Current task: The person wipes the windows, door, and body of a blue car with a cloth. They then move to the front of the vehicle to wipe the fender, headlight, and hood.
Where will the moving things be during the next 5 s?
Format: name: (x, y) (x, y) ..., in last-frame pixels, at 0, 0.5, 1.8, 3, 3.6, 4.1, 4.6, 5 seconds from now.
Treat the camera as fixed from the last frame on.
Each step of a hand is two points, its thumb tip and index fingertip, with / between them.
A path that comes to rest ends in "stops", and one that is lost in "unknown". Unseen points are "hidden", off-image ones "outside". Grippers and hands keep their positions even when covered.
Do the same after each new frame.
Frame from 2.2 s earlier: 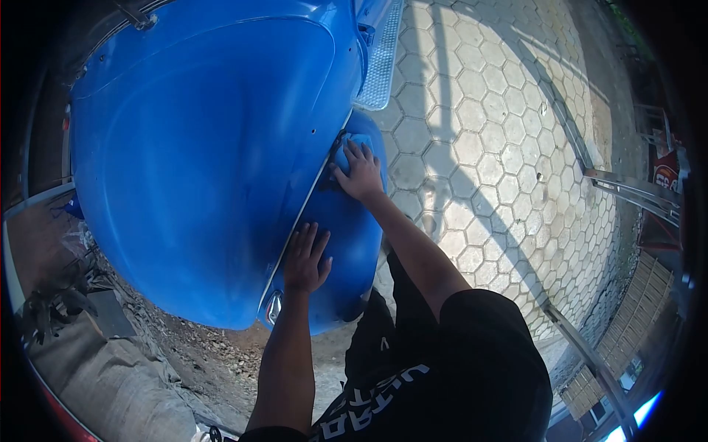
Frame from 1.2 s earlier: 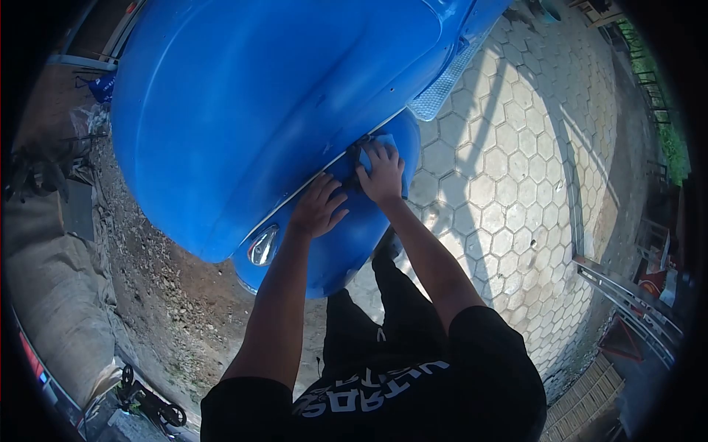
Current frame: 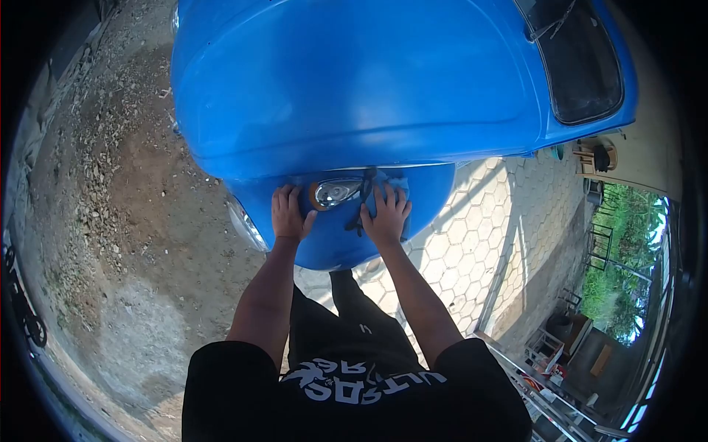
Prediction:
blue-grey microfiber cloth: (384, 200) (368, 224) (267, 206) (235, 206) (293, 241) (300, 261) (344, 273) (321, 272)
left hand: (318, 208)/(298, 185) (312, 206)/(298, 186) (229, 247)/(234, 243) (228, 258)/(222, 252) (262, 220)/(263, 210) (316, 261)/(344, 255) (318, 264)/(346, 247) (319, 260)/(346, 247)
right hand: (364, 207)/(374, 185) (347, 231)/(352, 206) (256, 214)/(257, 191) (223, 220)/(222, 202) (278, 245)/(280, 227) (279, 257)/(294, 250) (342, 260)/(360, 266) (327, 270)/(335, 274)

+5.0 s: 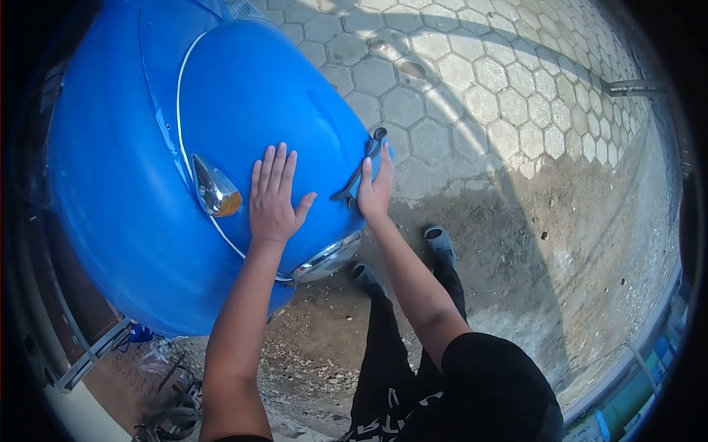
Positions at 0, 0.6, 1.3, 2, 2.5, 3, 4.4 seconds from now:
blue-grey microfiber cloth: (371, 166) (366, 204) (379, 203) (369, 236) (390, 174) (371, 143) hidden
left hand: (314, 190)/(290, 151) (321, 199)/(283, 150) (332, 222)/(337, 172) (362, 208)/(373, 169) (357, 203)/(362, 164) (357, 204)/(342, 161) (333, 253)/(307, 237)
right hand: (360, 159)/(377, 141) (356, 201)/(380, 187) (382, 193)/(386, 189) (364, 231)/(372, 218) (380, 167)/(379, 152) (357, 125)/(353, 108) (359, 228)/(339, 224)

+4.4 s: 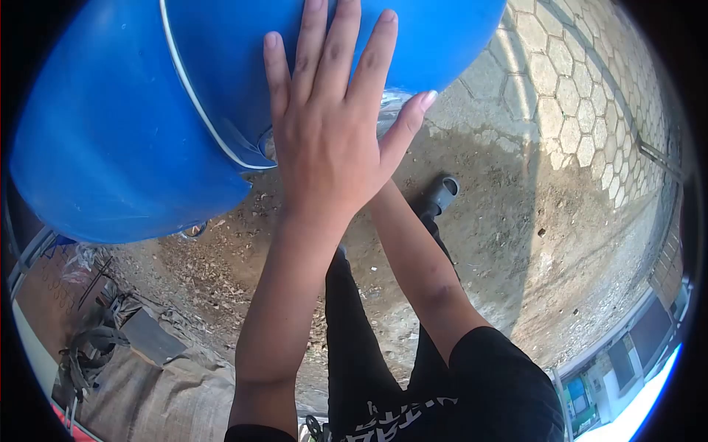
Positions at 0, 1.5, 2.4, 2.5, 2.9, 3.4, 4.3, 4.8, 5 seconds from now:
blue-grey microfiber cloth: hidden (152, 210) (216, 209) (223, 203) (244, 193) (228, 202) hidden (45, 187) (160, 225)
left hand: (420, 95)/(388, 20) (225, 282)/(225, 269) (228, 301)/(227, 292) (226, 303)/(226, 294) (232, 307)/(232, 298) (230, 284)/(230, 274) (126, 278)/(122, 266) (75, 286)/(71, 269) (77, 293)/(72, 273)
right hand: (384, 122)/(354, 107) (161, 227)/(146, 202) (229, 217)/(216, 217) (237, 209)/(223, 214) (256, 200)/(248, 204) (240, 205)/(222, 217) unknown

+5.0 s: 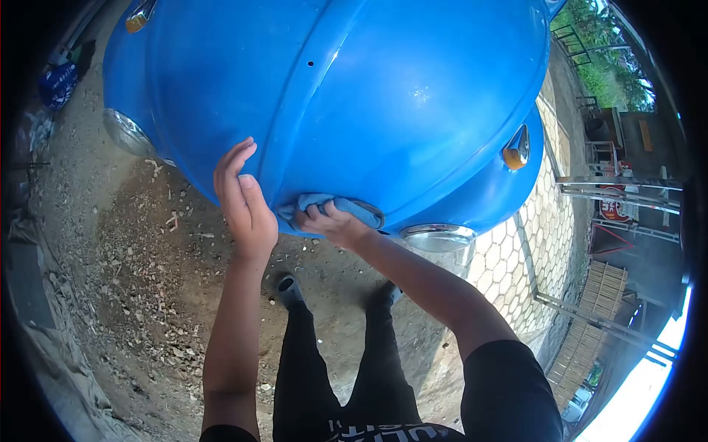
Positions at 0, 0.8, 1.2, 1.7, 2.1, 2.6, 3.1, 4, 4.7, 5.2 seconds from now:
blue-grey microfiber cloth: (333, 212) (443, 57) (409, 144) (505, 77) (531, 36) (540, 39) (523, 55) outside outside outside
left hand: (245, 172)/(252, 144) (189, 223)/(200, 204) (361, 92)/(356, 75) outside outside outside outside outside outside outside
right hand: (315, 219)/(294, 214) (417, 50)/(444, 31) (377, 157)/(391, 114) (484, 60)/(499, 44) (520, 14)/(532, 17) (528, 22)/(540, 28) (511, 42)/(522, 39) outside outside outside

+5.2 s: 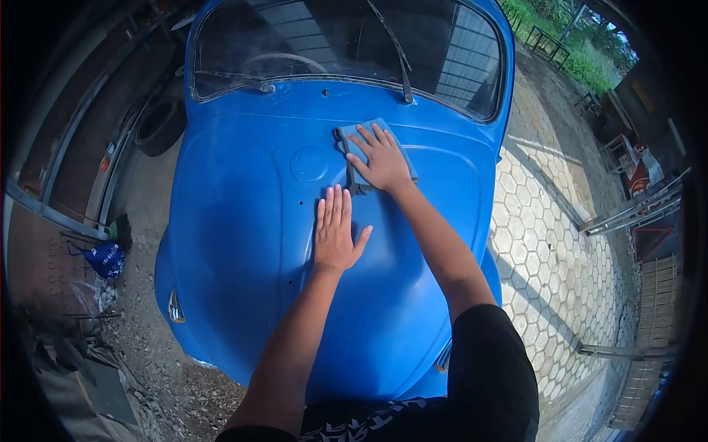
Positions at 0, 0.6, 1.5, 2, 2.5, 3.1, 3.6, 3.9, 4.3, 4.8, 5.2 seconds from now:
blue-grey microfiber cloth: (375, 155) (408, 130) (442, 173) (451, 143) (465, 126) (404, 143) (382, 100) (380, 102) (382, 106) (378, 201) (355, 119)
left hand: (368, 226)/(344, 191) (367, 220)/(338, 190) (370, 218)/(348, 184) (388, 154)/(376, 121) (388, 153)/(375, 121) (380, 139)/(362, 112) (351, 144)/(334, 116) (348, 141)/(326, 112) (346, 138)/(326, 112) (318, 153)/(308, 141) (297, 152)/(281, 137)
right hand: (351, 156)/(352, 133) (385, 123)/(397, 107) (422, 167)/(433, 145) (430, 140)/(436, 119) (449, 114)/(463, 103) (383, 144)/(383, 120) (361, 92)/(383, 78) (359, 94)/(384, 80) (360, 100)/(381, 83) (350, 200)/(365, 168) (328, 113)/(339, 94)

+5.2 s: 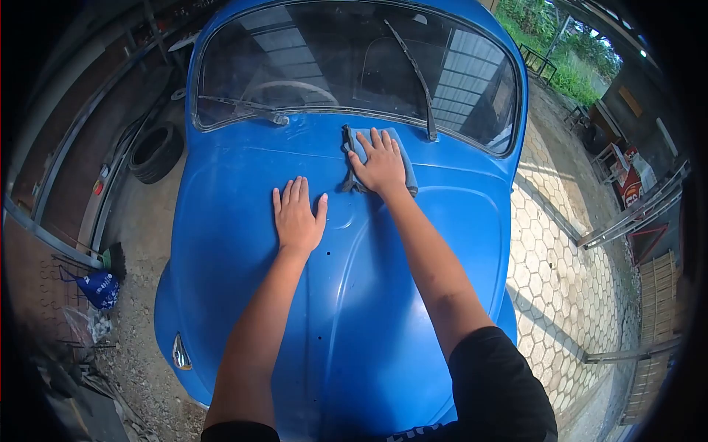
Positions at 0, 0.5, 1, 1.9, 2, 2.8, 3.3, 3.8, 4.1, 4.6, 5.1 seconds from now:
blue-grey microfiber cloth: (379, 159) (368, 133) (354, 131) (323, 137) (313, 141) (319, 133) (323, 145) (312, 153) (319, 142) (337, 280) (373, 193)
left hand: (321, 196)/(301, 179) (324, 196)/(300, 178) (320, 198)/(301, 180) (272, 189)/(252, 172) stops
right hand: (352, 153)/(361, 130) (342, 126)/(354, 108) (325, 128)/(329, 112) (291, 136)/(293, 125) (282, 143)/(286, 131) (292, 133)/(296, 120) (297, 148)/(296, 133) (288, 158)/(284, 145) (288, 144)/(292, 128) (305, 286)/(308, 254) (342, 182)/(359, 158)

